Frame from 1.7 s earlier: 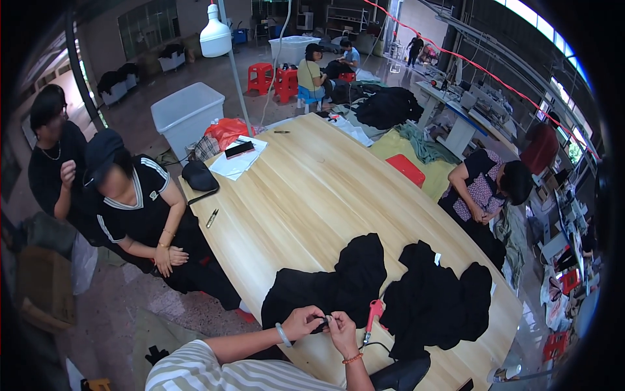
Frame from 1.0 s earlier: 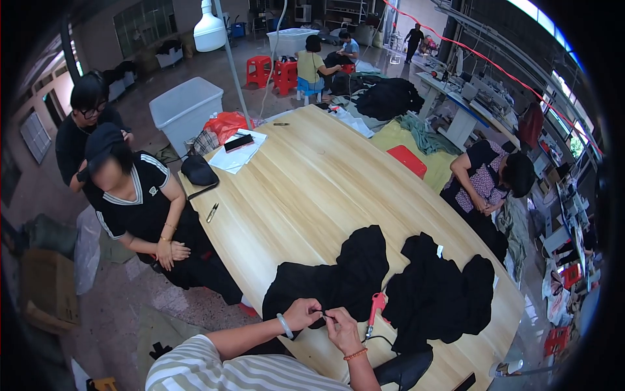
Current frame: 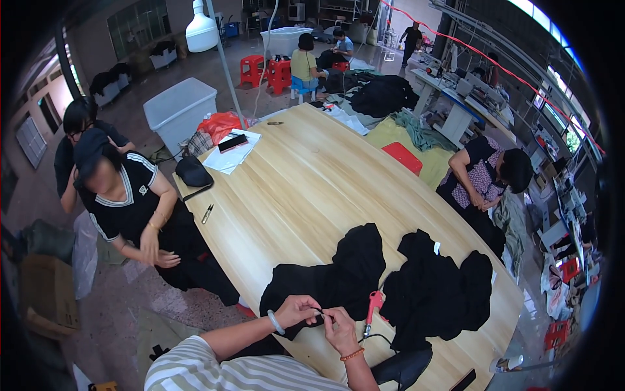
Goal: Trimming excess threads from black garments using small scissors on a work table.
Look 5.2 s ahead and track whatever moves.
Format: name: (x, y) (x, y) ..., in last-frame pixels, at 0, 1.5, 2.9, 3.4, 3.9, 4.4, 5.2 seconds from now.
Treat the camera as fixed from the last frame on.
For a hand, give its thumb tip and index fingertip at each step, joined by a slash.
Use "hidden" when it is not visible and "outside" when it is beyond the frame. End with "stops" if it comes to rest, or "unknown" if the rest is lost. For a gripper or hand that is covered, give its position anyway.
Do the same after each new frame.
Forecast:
right hand: (326, 316)/(326, 312) (317, 315)/(318, 308) (359, 292)/(359, 293) (356, 292)/(355, 292) (330, 309)/(332, 307) (330, 318)/(331, 313) (330, 319)/(329, 315)

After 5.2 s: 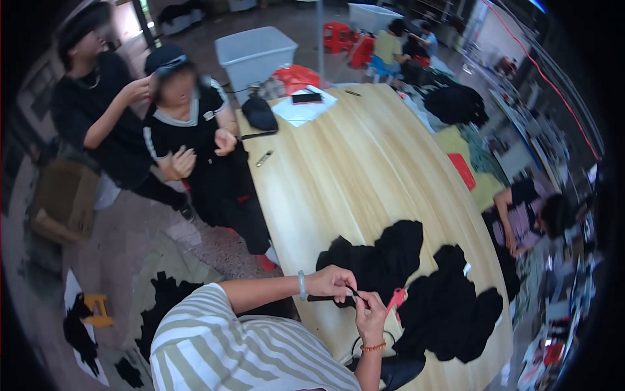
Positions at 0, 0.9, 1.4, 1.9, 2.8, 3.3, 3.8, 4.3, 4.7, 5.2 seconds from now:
left hand: (350, 293)/(353, 292) (350, 297)/(352, 293) (343, 294)/(347, 292) (347, 281)/(351, 277) (348, 281)/(349, 282) (353, 278)/(354, 279) (355, 303)/(363, 285) (355, 290)/(353, 287) (359, 281)/(362, 281) (365, 284)/(366, 280)
right hand: (358, 298)/(359, 294) (356, 299)/(357, 300) (351, 299)/(354, 298) (370, 295)/(376, 290) (351, 291)/(353, 289) (356, 292)/(358, 292) (390, 276)/(388, 275) (398, 274)/(399, 272) (376, 281)/(377, 279) (373, 287)/(375, 284)

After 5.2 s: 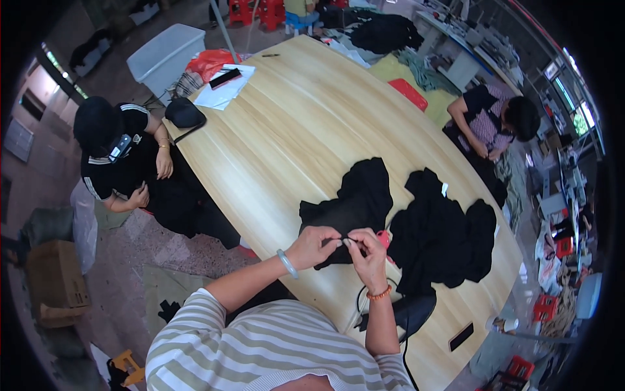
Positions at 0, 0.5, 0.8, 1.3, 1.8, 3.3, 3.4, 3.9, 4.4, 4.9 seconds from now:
black garment: (350, 208) (349, 207) (350, 207) (349, 209) (348, 209) (349, 230) (345, 230) (313, 229) (308, 230) (308, 233)
pink air blow gun: (384, 239) (384, 239) (384, 239) (384, 239) (384, 239) (384, 239) (384, 239) (366, 267) (362, 266) (360, 265)
left hand: (339, 243)/(339, 238) (330, 246)/(331, 240) (325, 250)/(335, 239) (326, 251)/(331, 245) (331, 251)/(331, 248) (319, 260)/(326, 227) (328, 259)/(329, 219) (285, 224)/(285, 206) (275, 224)/(274, 209) (286, 234)/(282, 222)
right hand: (349, 243)/(350, 239) (343, 251)/(343, 245) (336, 255)/(336, 250) (338, 258)/(336, 251) (342, 256)/(340, 250) (343, 242)/(340, 227) (328, 253)/(329, 235) (345, 286)/(360, 279) (353, 284)/(358, 277) (352, 282)/(356, 274)

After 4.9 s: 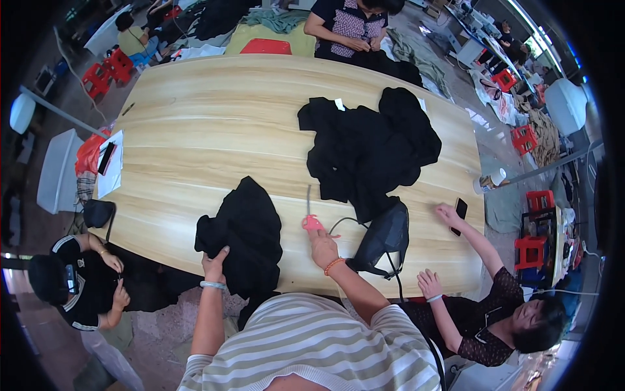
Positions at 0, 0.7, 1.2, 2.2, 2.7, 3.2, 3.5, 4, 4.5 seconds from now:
black garment: (244, 233) (250, 233) (254, 233) (261, 232) (263, 233) (292, 179) stops
black garment: hidden hidden hidden (172, 190) (172, 190) (172, 190) (176, 189) (162, 192) (192, 211)
pink air blow gun: (311, 224) (308, 221) (311, 220) (312, 214) (315, 216) (327, 219) (330, 223) (325, 222) (288, 221)
left hand: (226, 248)/(219, 240) (243, 251)/(224, 242) (245, 249)/(228, 241) (251, 239)/(232, 235) (250, 242)/(233, 239) (269, 199)/(245, 185) (184, 239)/(177, 230) (132, 203)/(128, 192) (197, 253)/(179, 246)
right hand: (316, 243)/(314, 235) (312, 241)/(311, 233) (314, 239)/(311, 232) (316, 232)/(321, 222) (314, 232)/(322, 224) (321, 226)/(326, 221) (322, 226)/(328, 227) (315, 227)/(321, 237) (287, 234)/(296, 231)

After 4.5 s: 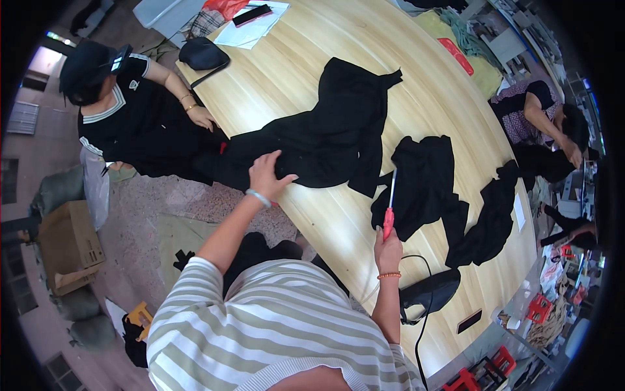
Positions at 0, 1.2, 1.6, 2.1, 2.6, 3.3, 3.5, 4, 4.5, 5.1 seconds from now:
black garment: (322, 137) (324, 144) (323, 141) (324, 143) (323, 143) (326, 142) (330, 141) stops
pink air blow gun: (389, 220) (349, 237) (345, 211) (338, 203) (338, 210) (332, 207) (334, 205) (335, 209) (336, 213) (342, 220)
left hand: (289, 175)/(277, 153) (305, 162)/(303, 162) (306, 156)/(302, 160) (305, 157)/(305, 161) (289, 152)/(292, 155) (294, 158)/(292, 162) (299, 162)/(298, 166) stops
right hand: (381, 229)/(386, 233) (349, 244)/(354, 234) (343, 225)/(351, 217) (334, 216)/(345, 210) (335, 221)/(342, 211) (330, 220)/(338, 210) (331, 218)/(340, 209) (333, 221)/(341, 213) (332, 226)/(340, 217) (340, 228)/(346, 218)

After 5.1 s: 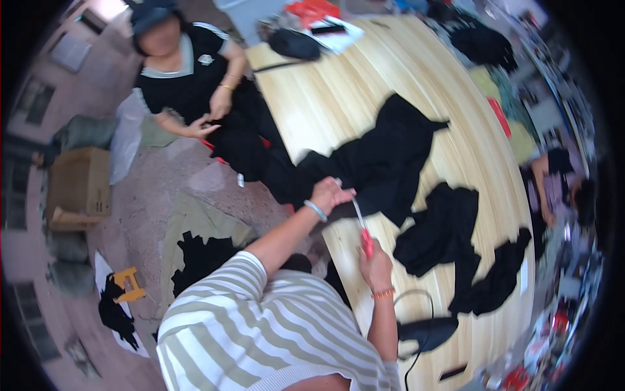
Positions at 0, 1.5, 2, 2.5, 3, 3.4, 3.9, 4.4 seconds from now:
black garment: (376, 166) (373, 179) (376, 171) (379, 170) (371, 185) (376, 180) (386, 179) (392, 182)
pink air blow gun: (366, 240) (454, 257) stops
left hand: (338, 180)/(337, 184) (332, 241)/(332, 237) (323, 197)/(336, 182) (330, 179)/(333, 176) (311, 194)/(314, 192) (335, 199)/(347, 181) (343, 200)/(347, 197) (359, 230)/(362, 213)
right hand: (362, 248)/(370, 240) (386, 245)/(385, 237) (337, 233)/(338, 224) (337, 233)/(338, 226) (355, 242)/(354, 235) (353, 205)/(352, 200) (356, 210)/(357, 205) (374, 207)/(375, 210)

